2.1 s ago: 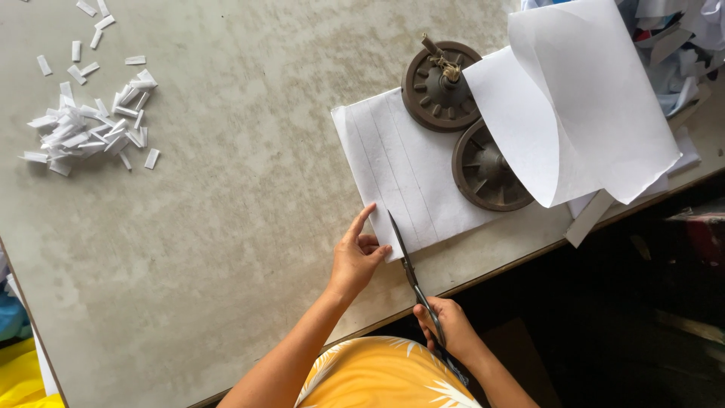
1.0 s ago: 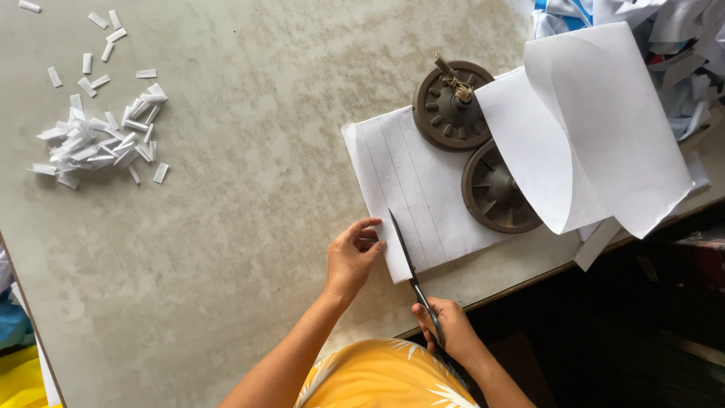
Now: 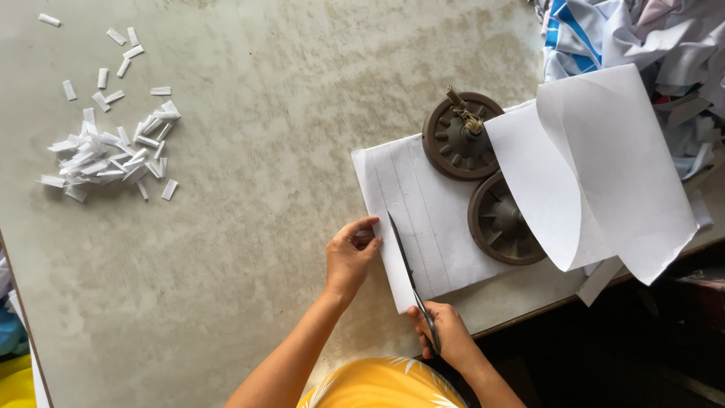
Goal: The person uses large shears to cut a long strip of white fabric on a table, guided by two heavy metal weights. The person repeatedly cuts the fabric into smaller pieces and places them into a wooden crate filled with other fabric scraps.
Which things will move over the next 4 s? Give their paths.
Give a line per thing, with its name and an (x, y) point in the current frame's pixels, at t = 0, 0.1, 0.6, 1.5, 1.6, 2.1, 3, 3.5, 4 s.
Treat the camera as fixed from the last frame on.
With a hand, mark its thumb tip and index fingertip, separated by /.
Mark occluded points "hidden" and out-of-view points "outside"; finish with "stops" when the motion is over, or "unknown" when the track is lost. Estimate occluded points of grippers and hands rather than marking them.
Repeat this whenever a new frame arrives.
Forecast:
large black shears: (415, 291) (413, 289) (408, 272) (401, 248) (400, 243) (398, 236) (386, 209) (234, 232) (173, 216)
narrow white fabric strip: (383, 231) (382, 231) (381, 231) (383, 232) (382, 232) (385, 234) (335, 229) (98, 302) (45, 281)
left hand: (380, 240)/(378, 220) (379, 239)/(378, 220) (379, 238)/(378, 216) (370, 203)/(370, 185) (370, 203)/(369, 185) (362, 177)/(361, 160) (324, 176)/(324, 159) (103, 240)/(129, 216) (42, 228)/(74, 202)
right hand: (406, 305)/(414, 326) (406, 303)/(412, 324) (400, 286)/(414, 310) (392, 261)/(417, 281) (391, 257)/(417, 278) (390, 251)/(418, 270) (382, 233)/(398, 253) (265, 266)/(287, 262) (185, 246)/(232, 237)

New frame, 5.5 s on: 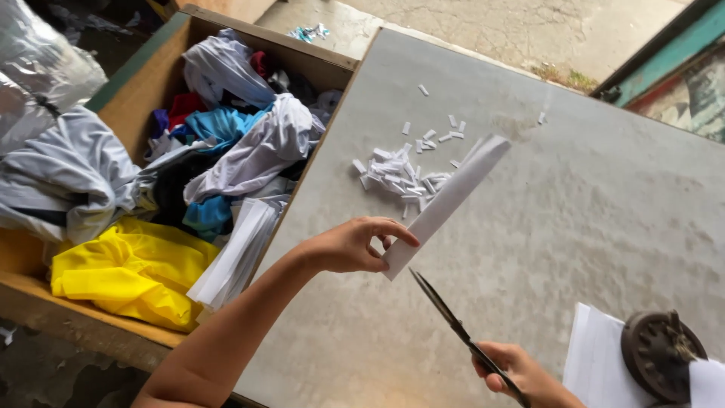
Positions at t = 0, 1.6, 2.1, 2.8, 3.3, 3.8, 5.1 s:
large black shears: (460, 330) (512, 373) outside outside outside outside (571, 308)
long white fabric sheet: (600, 363) (600, 363) (600, 363) outside outside outside outside
round metal weight with rope: (665, 356) (665, 356) (665, 356) (665, 356) (665, 356) (665, 356) (571, 341)
narrow white fabric strip: (446, 206) (246, 261) hidden hidden hidden hidden hidden
left hand: (382, 265)/(418, 246) (240, 234)/(266, 227) (489, 313)/(489, 304) (579, 391)/(578, 361) (516, 391)/(524, 369) (491, 372)/(503, 352) (477, 362)/(491, 340)
right hand: (491, 371)/(489, 374) outside outside outside outside outside (568, 340)/(592, 335)

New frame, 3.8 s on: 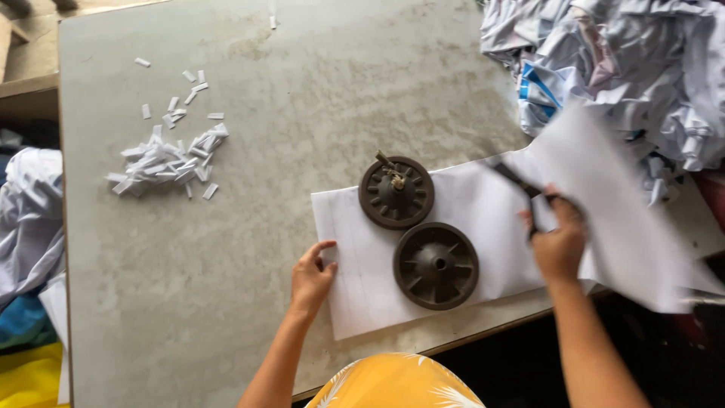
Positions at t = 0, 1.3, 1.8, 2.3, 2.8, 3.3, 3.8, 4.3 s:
large black shears: (530, 190) (368, 172) (411, 160) (416, 399) (362, 379) (360, 375) stops
long white fabric sheet: (498, 232) (515, 227) (493, 223) stops
round metal weight with rope: (397, 193) (391, 197) (423, 185) stops
left hand: (334, 265)/(335, 244) (326, 265)/(328, 240) (322, 267)/(323, 241) (343, 334)/(346, 316) (340, 333)/(342, 320) (339, 332)/(341, 319) (339, 331)/(341, 318) (339, 331)/(337, 310)
right hand: (523, 212)/(549, 190) (382, 199)/(392, 183) (432, 187)/(438, 178) outside outside outside stops

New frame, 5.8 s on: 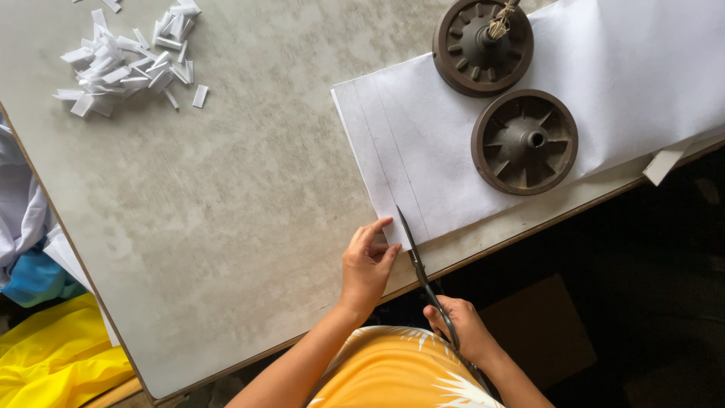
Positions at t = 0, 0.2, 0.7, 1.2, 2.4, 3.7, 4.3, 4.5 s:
large black shears: (423, 275) (422, 275) (420, 269) (419, 265) (410, 234) (399, 202) (392, 183) (389, 174)
left hand: (398, 246)/(391, 222) (384, 219)/(384, 204) (383, 220)/(384, 202) (384, 220)/(384, 202) (373, 192)/(372, 170) (351, 128)/(352, 109) stops
right hand: (425, 307)/(439, 327) (426, 307)/(439, 327) (419, 296)/(436, 317) (412, 282)/(432, 306) (400, 245)/(418, 272) (390, 218)/(419, 242) (383, 198)/(415, 215) (378, 189)/(412, 206)

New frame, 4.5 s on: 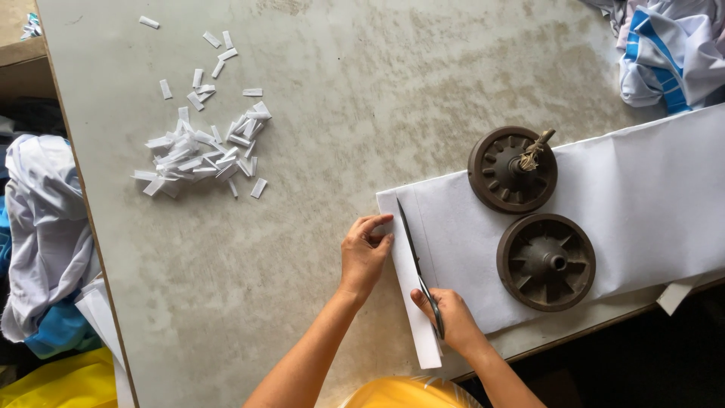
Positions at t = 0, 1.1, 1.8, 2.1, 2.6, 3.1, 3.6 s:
large black shears: (420, 278) (398, 237) (302, 201) (302, 196) (300, 195) (236, 148) (326, 97)
narrow white fabric strip: (408, 280) (267, 283) (171, 281) (177, 269) (188, 266) (240, 294) (277, 269)
left hand: (390, 235)/(393, 217) (267, 236)/(285, 200) (172, 235)/(211, 188) (177, 225)/(214, 181) (189, 227)/(220, 186) (238, 257)/(233, 234) (253, 382)/(270, 364)
right hand: (410, 292)/(439, 310) (405, 267)/(414, 271) (321, 232)/(356, 226) (322, 226)/(353, 221) (321, 225)/(346, 222) (261, 212)/(270, 197) (330, 168)/(339, 161)

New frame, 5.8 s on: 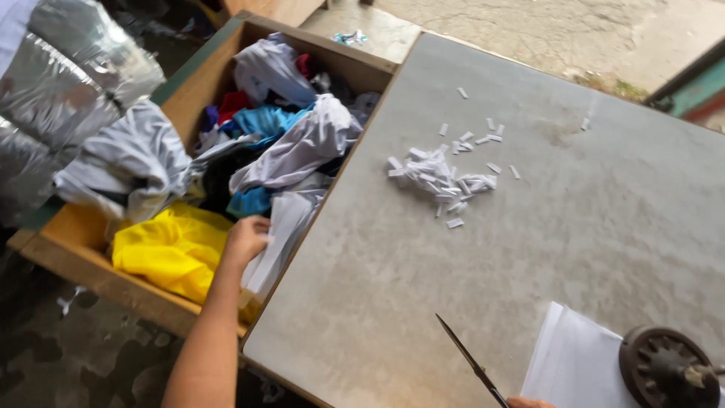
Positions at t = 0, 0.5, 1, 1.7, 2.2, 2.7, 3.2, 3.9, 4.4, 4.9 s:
left hand: (265, 241)/(272, 223) (469, 247)/(480, 231) outside/(496, 397) outside outside outside outside outside outside outside

